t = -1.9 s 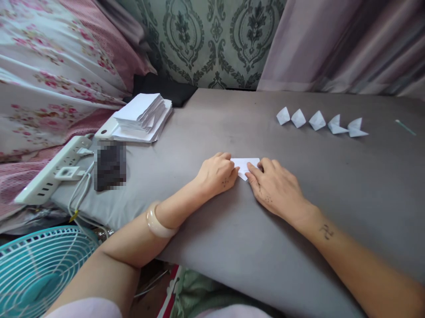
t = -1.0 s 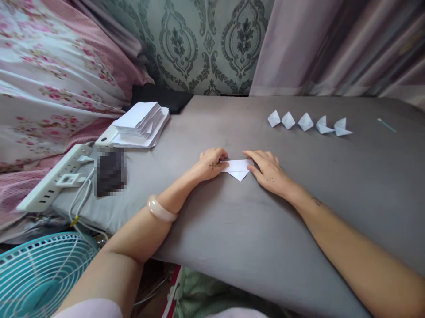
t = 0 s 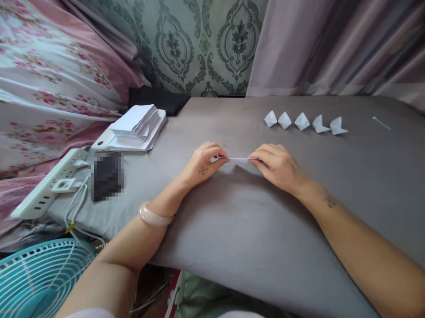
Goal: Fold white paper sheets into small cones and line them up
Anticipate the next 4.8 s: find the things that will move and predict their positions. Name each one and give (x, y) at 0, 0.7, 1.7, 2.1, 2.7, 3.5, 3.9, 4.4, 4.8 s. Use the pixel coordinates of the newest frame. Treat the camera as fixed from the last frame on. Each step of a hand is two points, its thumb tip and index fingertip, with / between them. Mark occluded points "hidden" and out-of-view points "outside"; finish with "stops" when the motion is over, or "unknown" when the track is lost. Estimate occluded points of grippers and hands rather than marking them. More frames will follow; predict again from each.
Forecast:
folded white paper: (238, 160) (238, 164) (237, 164) (238, 164) (237, 164) (237, 164) (238, 164) (246, 166) (258, 149)
left hand: (230, 159)/(226, 160) (227, 168)/(224, 170) (225, 164)/(217, 171) (226, 165)/(216, 172) (223, 165)/(225, 160) (227, 175)/(231, 174) (221, 177)/(225, 176) (243, 170)/(238, 167) (256, 146)/(254, 155)
right hand: (252, 160)/(249, 162) (252, 168)/(252, 171) (251, 166)/(255, 170) (251, 166)/(255, 169) (252, 167)/(258, 172) (236, 181)/(234, 169) (249, 177)/(246, 168) (259, 170)/(248, 166) (266, 151)/(260, 144)

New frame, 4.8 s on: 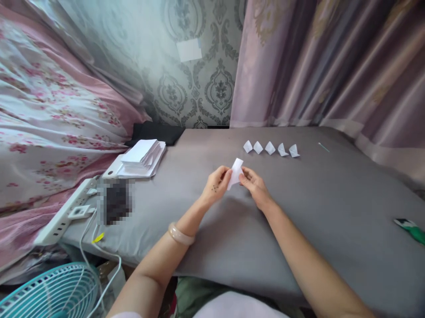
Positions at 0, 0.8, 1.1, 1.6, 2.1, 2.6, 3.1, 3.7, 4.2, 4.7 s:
folded white paper: (235, 173) (234, 184) (233, 183) (232, 184) (231, 184) (233, 184) (234, 188) (232, 189) (228, 189) (232, 189)
right hand: (239, 175)/(237, 169) (238, 179)/(239, 177) (237, 180)/(232, 173) (236, 181)/(231, 170) (235, 181)/(231, 170) (235, 178)/(230, 172) (236, 175)/(233, 175) (234, 177)/(232, 179) (231, 179)/(232, 184) (230, 179)/(232, 178)

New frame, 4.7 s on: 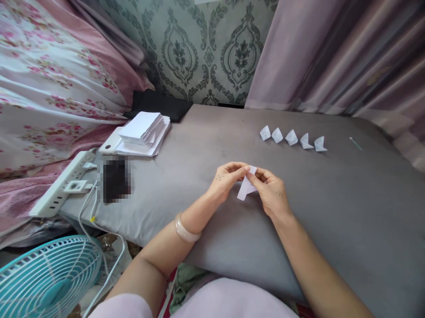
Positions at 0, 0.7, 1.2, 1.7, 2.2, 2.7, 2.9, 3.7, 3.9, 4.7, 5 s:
folded white paper: (247, 184) (244, 185) (240, 185) (239, 185) (243, 186) (244, 190) (252, 192) (266, 173) (267, 175) (253, 179) (250, 176)
left hand: (250, 169)/(249, 169) (247, 171)/(245, 173) (246, 169)/(244, 170) (250, 167)/(249, 170) (252, 170)/(248, 173) (253, 170)/(247, 175) (251, 169)/(251, 173) (254, 188)/(254, 188) (256, 190)/(255, 190) (251, 169)/(249, 171) (250, 168)/(248, 168)
right hand: (246, 172)/(247, 170) (245, 173)/(246, 168) (248, 178)/(243, 165) (252, 182)/(245, 166) (250, 172)/(248, 175) (248, 176)/(246, 177) (252, 176)/(252, 180) (254, 182)/(252, 173) (259, 176)/(257, 175) (254, 176)/(256, 171) (256, 177)/(249, 173)

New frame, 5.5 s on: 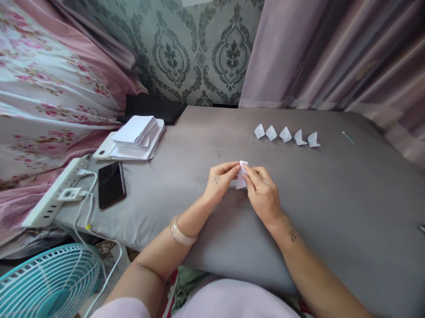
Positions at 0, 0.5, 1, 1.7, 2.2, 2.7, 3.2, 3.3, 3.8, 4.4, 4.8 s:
folded white paper: (242, 176) (241, 177) (240, 182) (240, 181) (239, 183) (239, 183) (240, 182) (241, 184) (236, 179) (246, 179) (242, 187)
right hand: (247, 177)/(242, 163) (247, 175)/(241, 164) (247, 170)/(242, 167) (246, 170)/(242, 166) (246, 170)/(241, 168) (246, 168)/(241, 168) (246, 170)/(241, 169) (246, 171)/(242, 169) (239, 173)/(242, 178) (238, 174)/(240, 178) (243, 173)/(241, 172)

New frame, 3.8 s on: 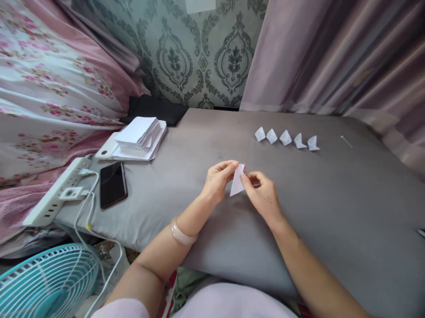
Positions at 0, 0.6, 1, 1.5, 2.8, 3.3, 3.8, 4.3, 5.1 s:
folded white paper: (238, 180) (247, 181) (243, 188) (244, 188) (236, 187) (239, 187) (240, 189) (249, 182) (245, 178)
left hand: (240, 163)/(241, 167) (244, 167)/(242, 170) (248, 169)/(245, 172) (246, 171)/(245, 173) (243, 168)/(243, 171) (247, 169)/(243, 173) (246, 170)/(242, 175) (250, 174)/(248, 177) (246, 179)/(246, 179)
right hand: (241, 174)/(243, 180) (240, 176)/(241, 180) (245, 175)/(243, 174) (246, 173)/(245, 171) (248, 182)/(237, 170) (244, 174)/(243, 176) (242, 175)/(241, 178) (253, 170)/(252, 171) (249, 173)/(248, 168)

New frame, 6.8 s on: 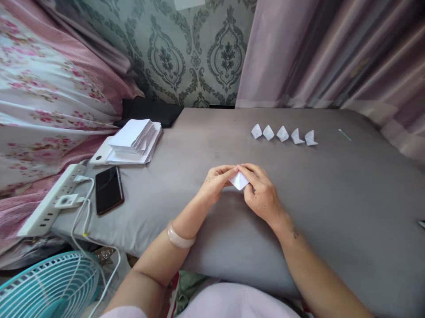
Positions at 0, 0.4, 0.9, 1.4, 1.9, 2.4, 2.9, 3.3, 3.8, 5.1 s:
left hand: (240, 169)/(241, 170) (244, 170)/(243, 172) (243, 175)/(241, 178) (243, 175)/(241, 177) (240, 175)/(239, 177) (240, 176)/(237, 179) (238, 175)/(236, 179) (238, 176)/(234, 182) (243, 171)/(238, 180) (239, 169)/(236, 178)
right hand: (251, 183)/(236, 166) (244, 173)/(241, 175) (241, 175)/(239, 182) (238, 181)/(236, 183) (240, 182)/(238, 182) (239, 182)/(238, 183) (238, 184)/(239, 186) (235, 185)/(237, 186) (234, 186)/(236, 188) (240, 174)/(239, 182)

